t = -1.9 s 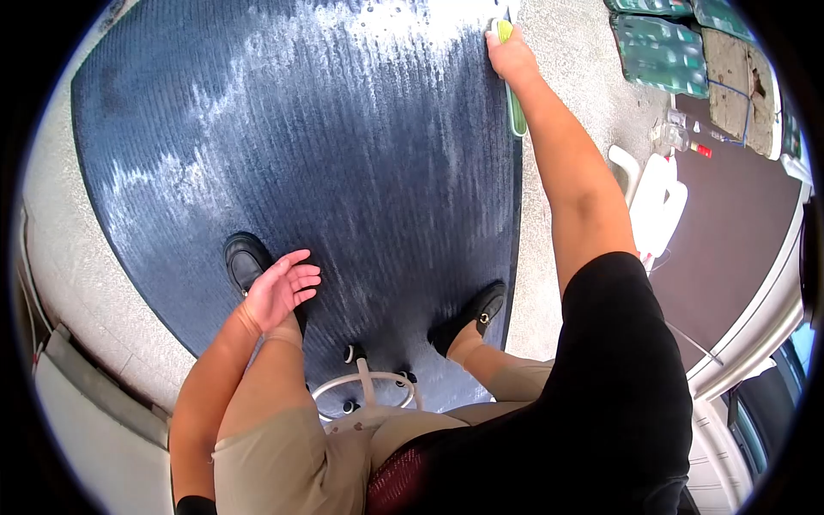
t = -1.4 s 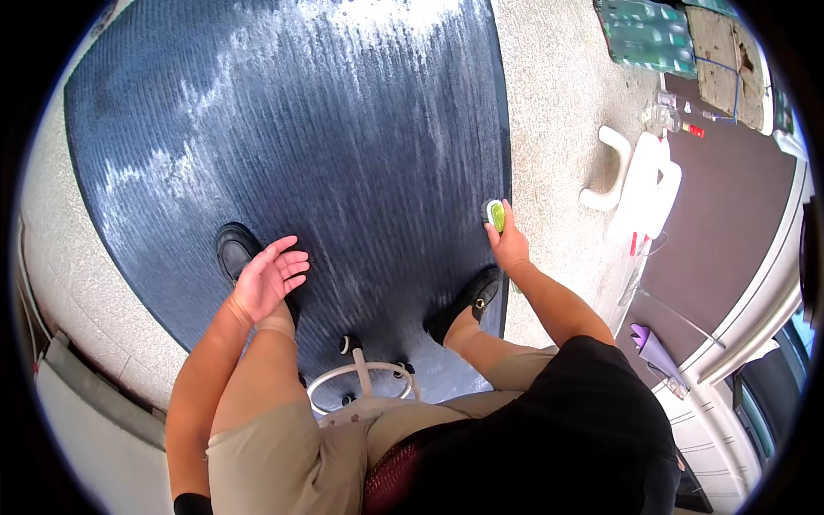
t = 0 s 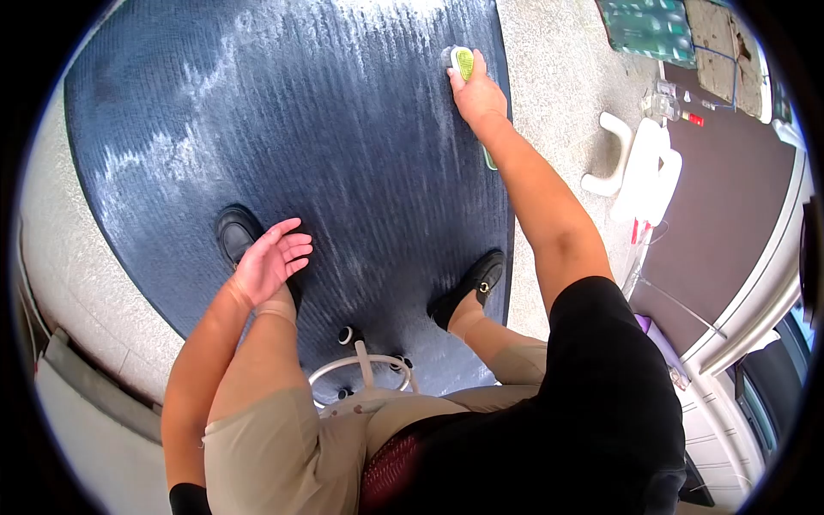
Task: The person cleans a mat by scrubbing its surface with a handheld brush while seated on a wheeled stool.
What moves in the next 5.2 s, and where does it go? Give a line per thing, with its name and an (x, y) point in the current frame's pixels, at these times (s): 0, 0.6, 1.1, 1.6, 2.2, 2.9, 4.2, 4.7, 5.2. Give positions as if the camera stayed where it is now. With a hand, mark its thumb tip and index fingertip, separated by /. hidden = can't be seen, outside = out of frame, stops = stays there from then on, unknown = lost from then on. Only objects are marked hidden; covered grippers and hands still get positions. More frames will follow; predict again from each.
green and white scrub brush: (471, 95) (443, 65) (423, 48) (397, 36) (373, 45) (376, 84) (457, 75) (481, 125) (492, 133)
right hand: (452, 72)/(481, 54) (422, 41)/(453, 26) (395, 24)/(428, 4) (368, 16)/outside (346, 17)/outside (364, 85)/(389, 50) (439, 55)/(467, 38) (462, 110)/(489, 87) (474, 114)/(500, 96)

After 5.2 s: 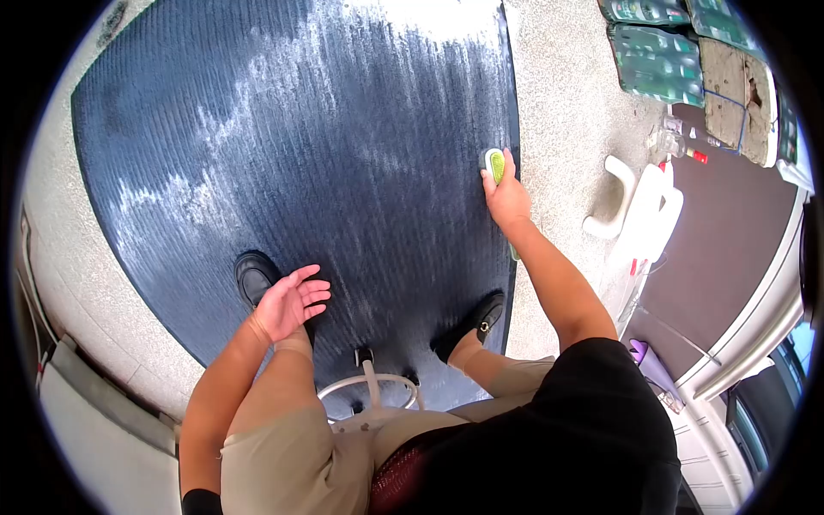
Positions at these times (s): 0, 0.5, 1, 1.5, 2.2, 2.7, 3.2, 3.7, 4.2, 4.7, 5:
green and white scrub brush: (500, 188) (498, 146) (441, 284) (383, 302) (331, 162) (367, 201) (409, 234) (404, 182) (328, 150) (305, 116) (300, 152)
right hand: (484, 170)/(510, 149) (480, 114)/(512, 98) (415, 265)/(451, 225) (381, 329)/(399, 294) (309, 150)/(321, 106) (345, 185)/(351, 140) (391, 219)/(392, 178) (377, 165)/(382, 119) (297, 135)/(298, 89) (273, 99)/(282, 53) (272, 146)/(264, 102)

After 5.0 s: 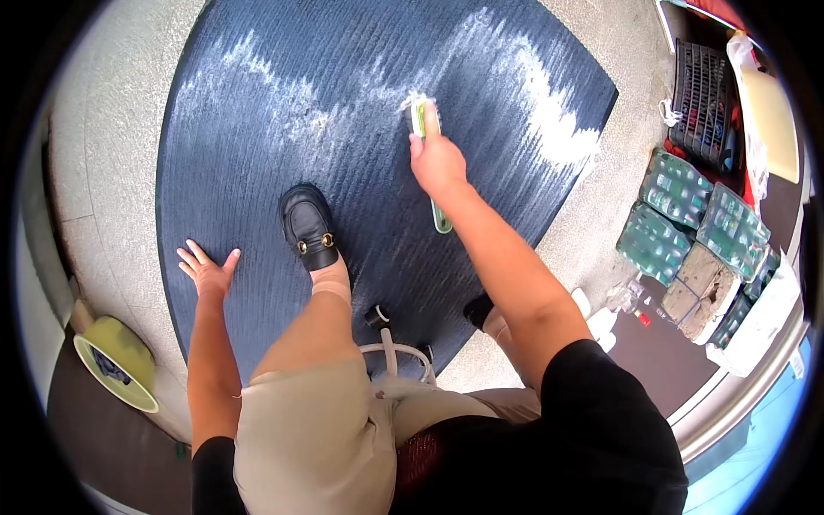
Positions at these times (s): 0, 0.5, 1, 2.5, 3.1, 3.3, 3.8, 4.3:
green and white scrub brush: (430, 164) (410, 168) (435, 153) (482, 181) (499, 174) (530, 105) (544, 71) (528, 155)
right hand: (414, 142)/(435, 107) (393, 148)/(411, 109) (420, 129)/(442, 92) (472, 151)/(497, 121) (487, 148)/(511, 120) (520, 82)/(547, 69) (533, 50)/(555, 39) (518, 131)/(542, 110)

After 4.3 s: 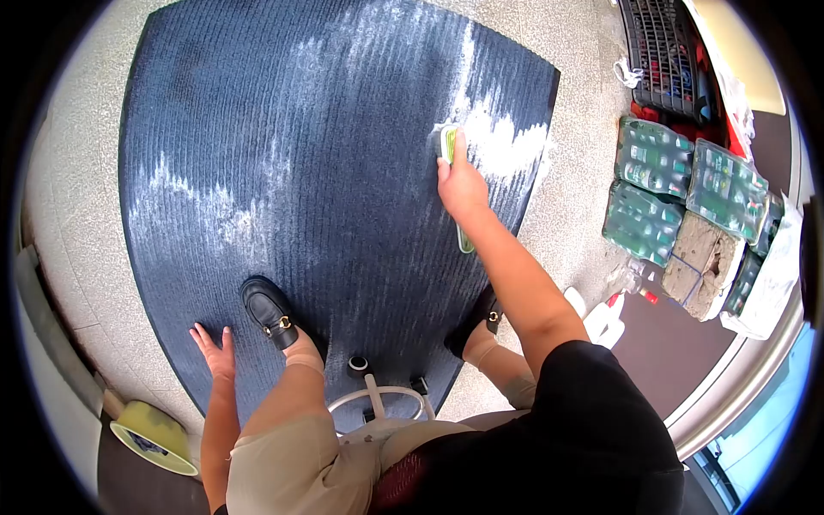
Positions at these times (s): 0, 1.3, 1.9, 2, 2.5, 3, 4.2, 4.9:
green and white scrub brush: (457, 187) (467, 99) (481, 153) (469, 202) (488, 107) (502, 99) (500, 180) (505, 170)
right hand: (440, 163)/(462, 131) (453, 73)/(481, 50) (471, 127)/(499, 107) (459, 165)/(485, 139) (477, 78)/(505, 59) (491, 75)/(520, 61) (490, 156)/(517, 137) (494, 135)/(518, 111)

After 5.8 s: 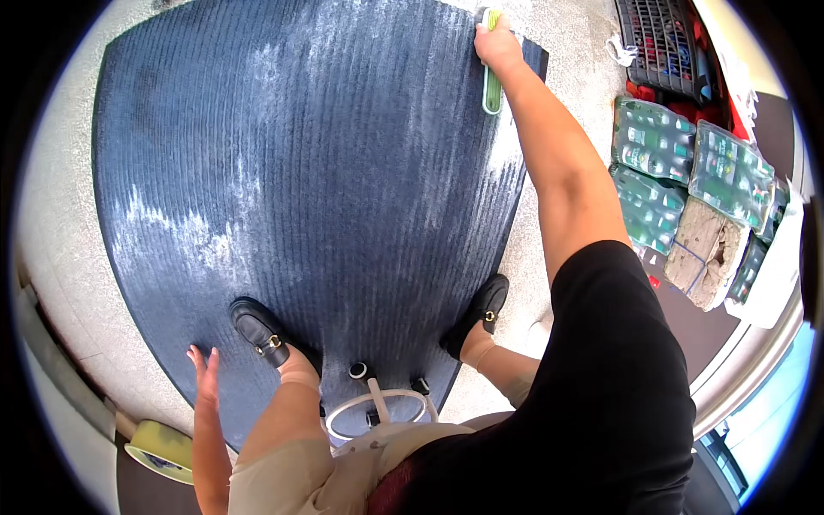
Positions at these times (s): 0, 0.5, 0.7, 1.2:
green and white scrub brush: (491, 62) (491, 225) (513, 143) (516, 169)
right hand: (479, 33)/(509, 20) (482, 203)/(507, 175) (502, 118)/(528, 99) (509, 146)/(531, 129)

